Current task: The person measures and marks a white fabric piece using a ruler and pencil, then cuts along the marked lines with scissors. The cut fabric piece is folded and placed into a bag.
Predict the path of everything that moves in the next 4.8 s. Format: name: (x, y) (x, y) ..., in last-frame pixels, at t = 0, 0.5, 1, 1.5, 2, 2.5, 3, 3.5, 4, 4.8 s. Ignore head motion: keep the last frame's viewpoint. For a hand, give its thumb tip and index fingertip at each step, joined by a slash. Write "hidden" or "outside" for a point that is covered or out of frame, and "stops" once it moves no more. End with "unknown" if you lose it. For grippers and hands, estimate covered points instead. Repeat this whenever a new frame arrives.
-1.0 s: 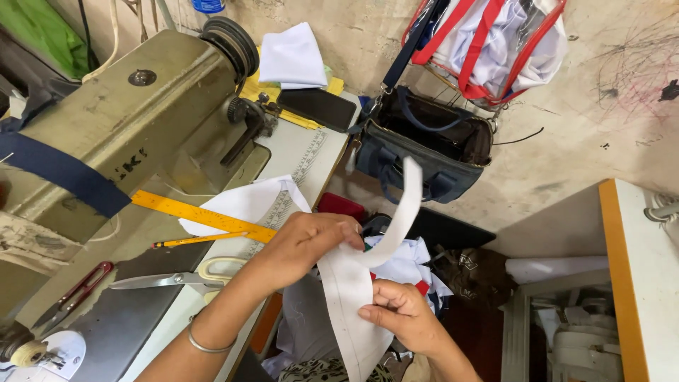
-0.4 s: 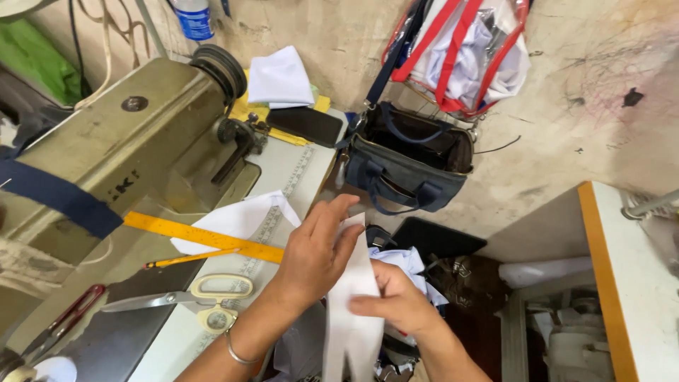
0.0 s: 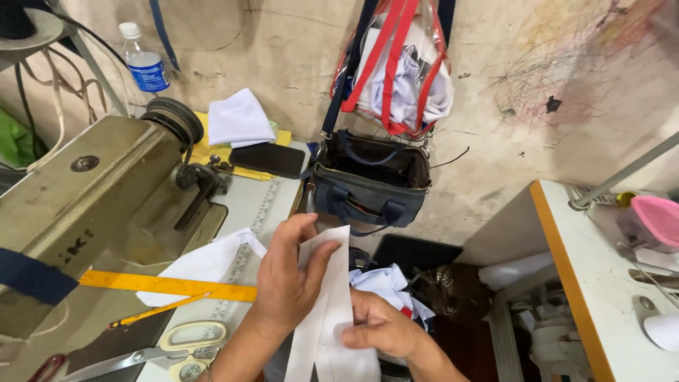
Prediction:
white cut fabric strip: (331, 313) (371, 293) (366, 275) (397, 304) (504, 136) (430, 112) (434, 109) (427, 96) (425, 61) hidden
clear plastic bag with red straps: (395, 72) (395, 72) (395, 72) (395, 72) (412, 56) (398, 46) (395, 42) (396, 40) (397, 48) (413, 72)
left hand: (331, 246)/(314, 219) (366, 288)/(368, 271) (356, 266)/(356, 271) (382, 263)/(400, 259) (434, 113)/(414, 105) (395, 100)/(387, 103) (405, 89)/(399, 94) (401, 90)/(397, 89) (420, 103)/(415, 98) (395, 231)/(406, 218)
right hand: (342, 334)/(319, 312) (369, 296)/(359, 286) (376, 301)/(371, 273) (413, 293)/(386, 265) (490, 139)/(506, 127) (435, 115)/(436, 104) (438, 113)/(437, 101) (419, 91)/(421, 86) (419, 55)/(421, 51) (465, 73)/(454, 64)

